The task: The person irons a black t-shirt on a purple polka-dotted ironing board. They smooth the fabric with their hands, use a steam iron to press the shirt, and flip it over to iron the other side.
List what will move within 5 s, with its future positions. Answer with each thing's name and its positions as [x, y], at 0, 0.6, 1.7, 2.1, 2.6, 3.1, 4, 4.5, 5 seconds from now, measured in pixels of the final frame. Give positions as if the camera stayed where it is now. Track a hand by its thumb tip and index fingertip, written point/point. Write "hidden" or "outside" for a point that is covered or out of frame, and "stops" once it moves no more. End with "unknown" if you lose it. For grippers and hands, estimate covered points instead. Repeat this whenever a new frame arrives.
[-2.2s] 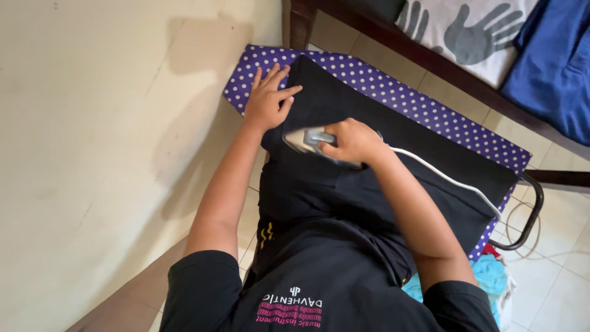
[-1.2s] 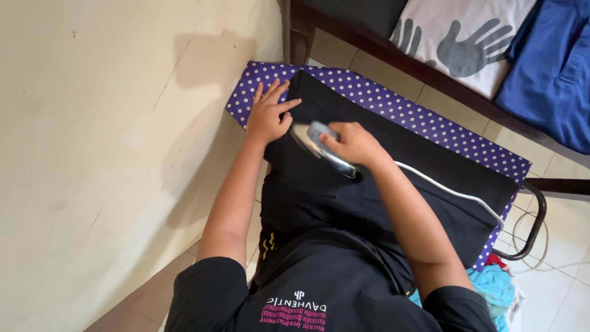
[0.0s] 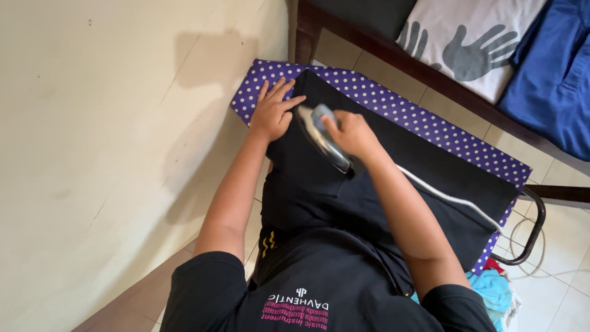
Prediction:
corded steam iron: [326, 136] [315, 164] [344, 122] [341, 109] [340, 102] [336, 101] [330, 106] [327, 111] [330, 104]
left hand: [287, 113]/[303, 98] [285, 113]/[300, 97] [296, 111]/[302, 90] [296, 111]/[304, 91] [298, 112]/[302, 95] [299, 113]/[301, 103] [293, 121]/[291, 90] stops
right hand: [323, 119]/[330, 124] [309, 158]/[318, 158] [342, 104]/[350, 105] [339, 89]/[350, 96] [339, 81]/[347, 89] [334, 77]/[344, 83] [324, 89]/[335, 94] [322, 92]/[328, 91] [327, 85]/[335, 88]

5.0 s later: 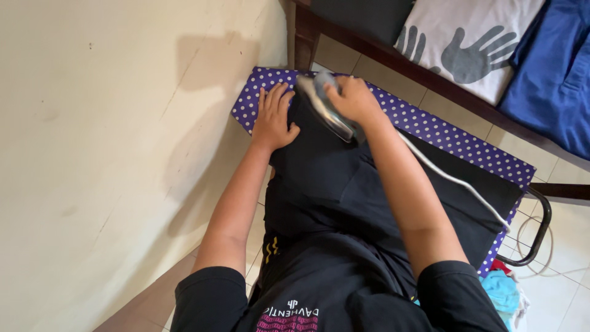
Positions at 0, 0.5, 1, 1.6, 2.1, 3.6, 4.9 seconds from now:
corded steam iron: [328, 106] [330, 105] [327, 116] [339, 115] [358, 125] [384, 150] [363, 122]
left hand: [293, 124]/[291, 92] [292, 125]/[293, 92] [291, 125]/[292, 90] [289, 125]/[304, 100] [300, 118]/[305, 96] [343, 133]/[340, 106] [334, 127]/[325, 95]
right hand: [324, 88]/[333, 90] [326, 84]/[334, 91] [321, 97]/[331, 100] [334, 96]/[342, 100] [355, 109]/[362, 114] [385, 138]/[391, 141] [359, 106]/[367, 113]

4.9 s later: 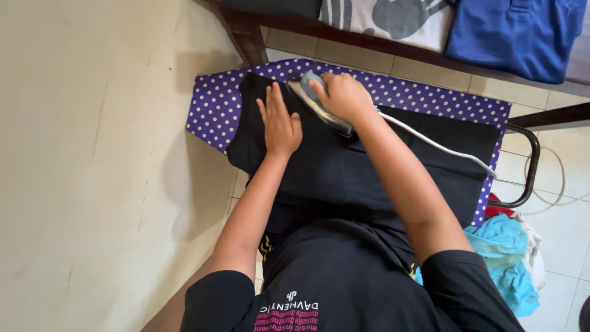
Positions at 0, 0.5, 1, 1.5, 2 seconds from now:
corded steam iron: [321, 101] [316, 105] [339, 108] [372, 121] [367, 131]
left hand: [295, 114]/[274, 85] [293, 111]/[276, 82] [314, 114]/[305, 84] [318, 117]/[310, 91] [319, 121]/[323, 103]
right hand: [310, 86]/[322, 90] [301, 91]/[310, 88] [328, 87]/[338, 90] [367, 105]/[378, 110] [364, 125]/[369, 123]

